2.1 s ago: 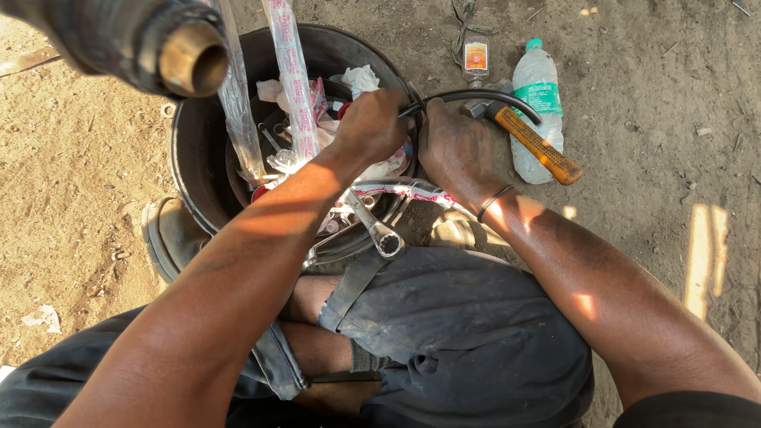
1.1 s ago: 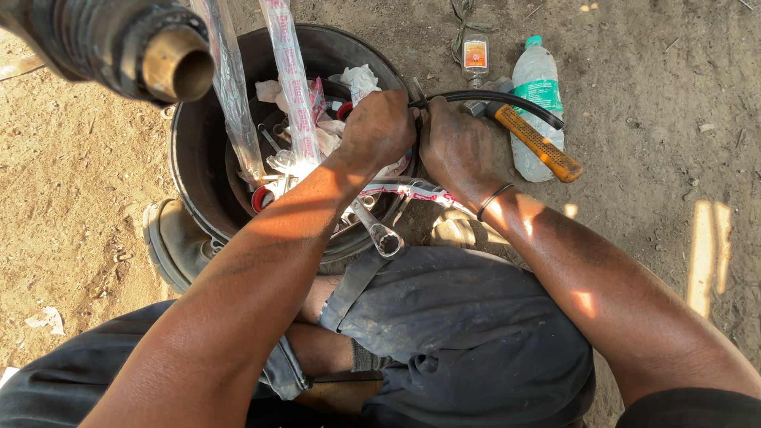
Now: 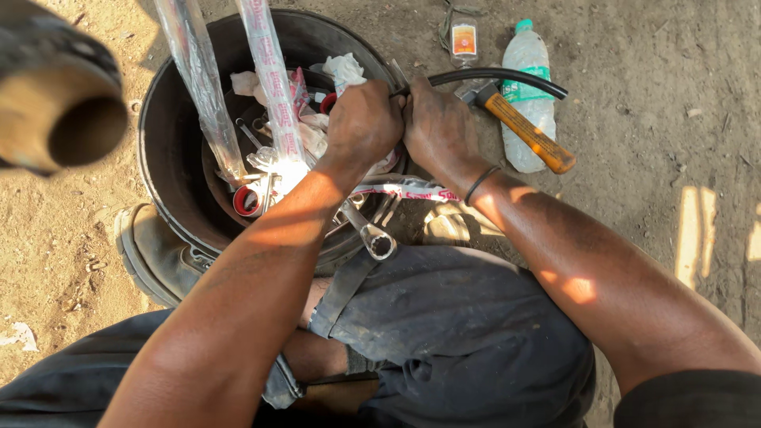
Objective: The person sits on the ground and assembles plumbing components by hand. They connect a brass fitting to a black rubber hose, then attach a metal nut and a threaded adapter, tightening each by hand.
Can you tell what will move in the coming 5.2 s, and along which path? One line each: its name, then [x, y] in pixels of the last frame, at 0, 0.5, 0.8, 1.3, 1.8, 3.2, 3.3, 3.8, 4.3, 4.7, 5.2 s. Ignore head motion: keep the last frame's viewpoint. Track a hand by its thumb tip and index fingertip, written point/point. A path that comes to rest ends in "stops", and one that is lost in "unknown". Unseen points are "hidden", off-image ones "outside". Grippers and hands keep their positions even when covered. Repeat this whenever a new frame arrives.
black rubber hose: [485, 73] [481, 69] [482, 71] [483, 66] [481, 68] [484, 57] [484, 61] [482, 61] [486, 59] [481, 60] [480, 64]
right hand: [404, 99]/[416, 101] [397, 95]/[411, 97] [406, 103]/[419, 107] [407, 100]/[419, 101] [408, 98]/[417, 96] [404, 90]/[416, 88] [406, 89]/[417, 82] [403, 91]/[416, 84] [413, 99]/[422, 95] [417, 98]/[431, 94] [418, 93]/[428, 91]

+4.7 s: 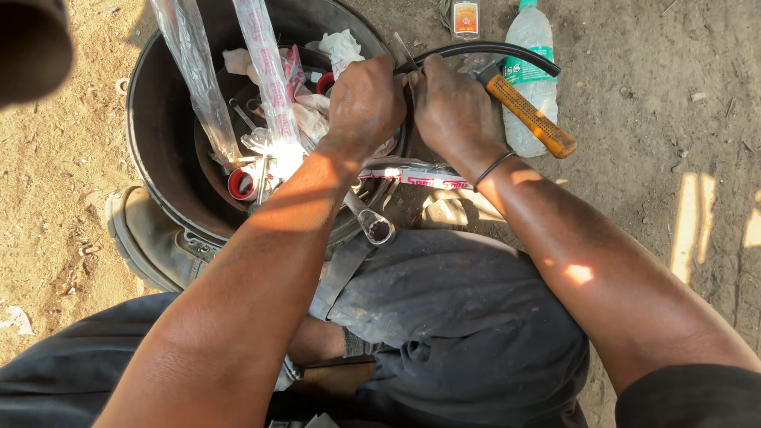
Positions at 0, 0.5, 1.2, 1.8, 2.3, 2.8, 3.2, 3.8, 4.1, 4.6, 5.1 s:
flat metal cutting blade: [404, 50] [404, 49] hidden hidden hidden hidden hidden [406, 61] [406, 59] [406, 55] [410, 72]
right hand: [416, 83]/[430, 79] [418, 78]/[428, 76] [418, 89]/[408, 40] [420, 89]/[414, 50] [417, 87]/[413, 43] [414, 77]/[403, 34] [418, 91]/[410, 49] [424, 106]/[417, 56] [421, 97]/[410, 43] [432, 112]/[418, 56] [420, 105]/[436, 97]

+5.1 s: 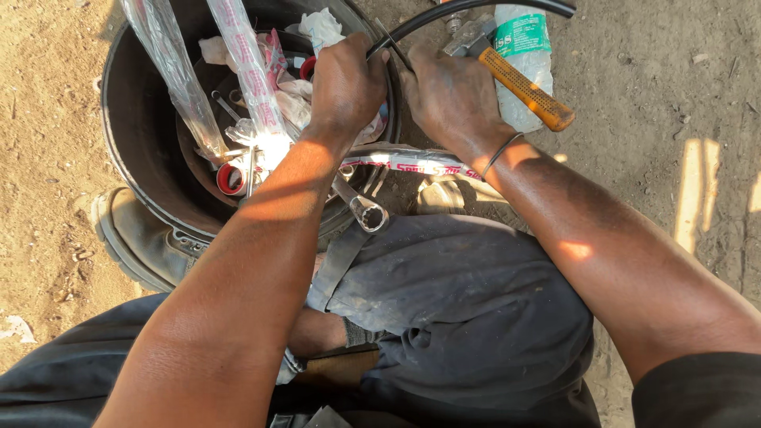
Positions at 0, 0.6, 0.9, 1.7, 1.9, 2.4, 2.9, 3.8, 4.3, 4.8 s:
black rubber hose: [466, 2] [421, 20] [461, 12] [456, 6] [457, 5] [478, 8] [486, 22] [481, 15] [485, 13] [480, 17]
flat metal cutting blade: [392, 44] [382, 26] [395, 47] [387, 34] [378, 21] [378, 23] [382, 33] [390, 51] [395, 59] [392, 54]
right hand: [406, 79]/[422, 69] [403, 66]/[409, 59] [421, 89]/[425, 87] [409, 71]/[416, 68] [397, 61]/[406, 52] [390, 65]/[401, 58] [400, 79]/[408, 73] [423, 101]/[424, 95] stops

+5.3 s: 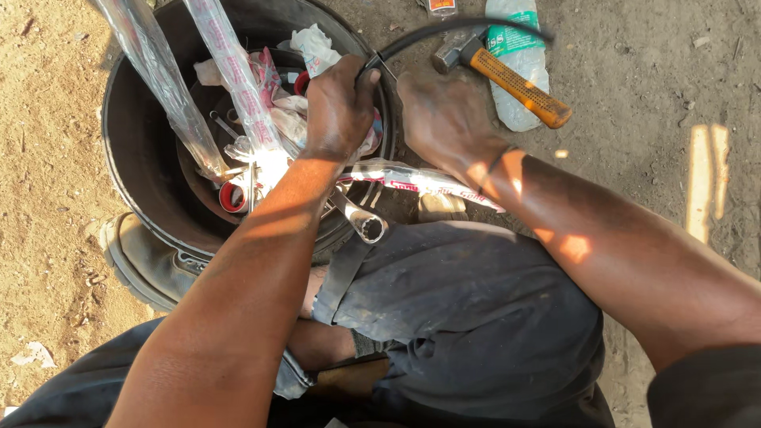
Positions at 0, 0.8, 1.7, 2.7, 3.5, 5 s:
black rubber hose: [464, 21] [458, 35] [448, 44] [444, 115] stops
flat metal cutting blade: [386, 69] [383, 63] [383, 64] [361, 33] [318, 140] [301, 163]
brass fitting with short black hose stub: hidden hidden hidden [327, 135] [294, 209] [282, 211]
left hand: [374, 72]/[363, 76] [374, 76]/[364, 78] [374, 71]/[367, 79] [315, 121]/[338, 126] [300, 160]/[319, 185] [289, 182]/[325, 168]
right hand: [415, 102]/[419, 101] [405, 96]/[408, 93] [406, 98]/[410, 97] [401, 66]/[398, 74] [321, 198]/[333, 142] [311, 207]/[324, 157]

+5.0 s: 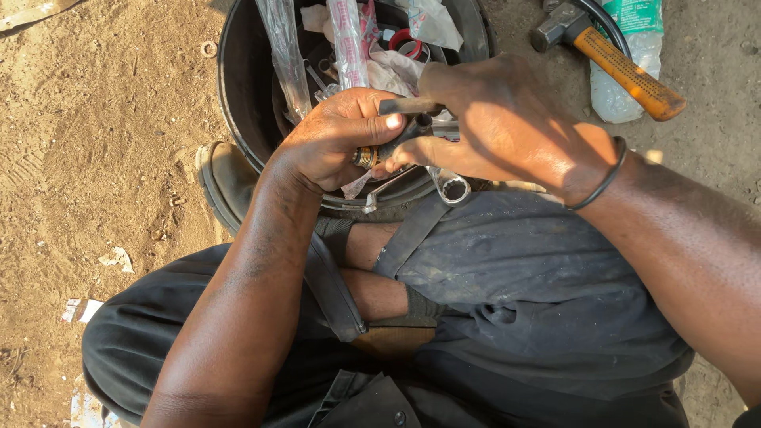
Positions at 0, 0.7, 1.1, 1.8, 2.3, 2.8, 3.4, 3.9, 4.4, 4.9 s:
flat metal cutting blade: [408, 106] [403, 125] [403, 112] [405, 96] [407, 89] [408, 88] [415, 79] [415, 76] [417, 63] [418, 64]
brass fitting with short black hose stub: [380, 151] [376, 165] [375, 164] [377, 161] [376, 154] [376, 149] [386, 138] [386, 140] [398, 131] [407, 124]
left hand: [397, 120]/[430, 114] [392, 139]/[408, 159] [395, 126]/[401, 155] [394, 115]/[419, 119] [400, 109]/[410, 130] [400, 109]/[410, 126] [397, 94]/[413, 121] [403, 93]/[417, 123] [408, 86]/[417, 118] [405, 92]/[416, 114]
right hand: [408, 152]/[432, 103] [405, 166]/[434, 116] [402, 161]/[432, 97] [405, 148]/[443, 100] [403, 139]/[444, 98] [403, 134]/[446, 97] [407, 123]/[463, 104] [403, 116]/[464, 90] [412, 108]/[467, 90] [412, 104]/[460, 93]

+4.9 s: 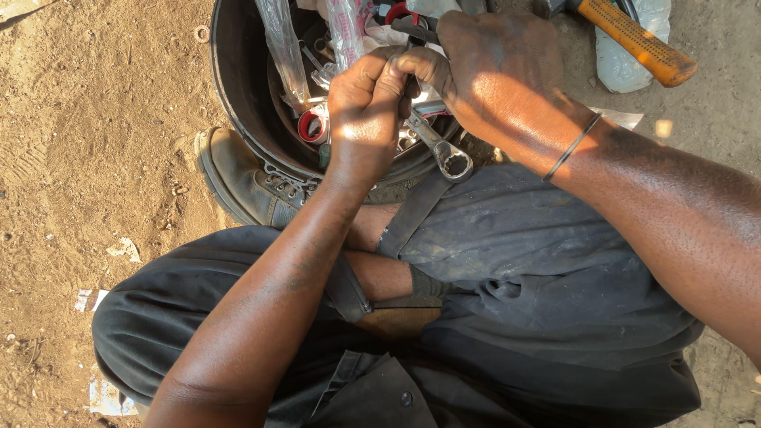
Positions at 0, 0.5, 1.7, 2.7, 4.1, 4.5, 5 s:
flat metal cutting blade: [415, 31] [412, 38] [435, 39] [420, 45] [402, 70] [406, 70] [397, 77]
brass fitting with short black hose stub: [407, 95] [410, 101] [419, 101] [388, 119] [384, 141] [383, 136] [381, 143]
left hand: [403, 60]/[415, 84] [398, 66]/[415, 81] [423, 85]/[424, 63] [398, 97]/[421, 75] [391, 111]/[415, 103] [392, 108]/[411, 101] [387, 115]/[412, 111]
right hand: [411, 74]/[460, 60] [403, 72]/[457, 63] [419, 60]/[468, 50] [417, 103]/[463, 60] [402, 134]/[449, 82] [400, 125]/[446, 85] [394, 131]/[445, 86]

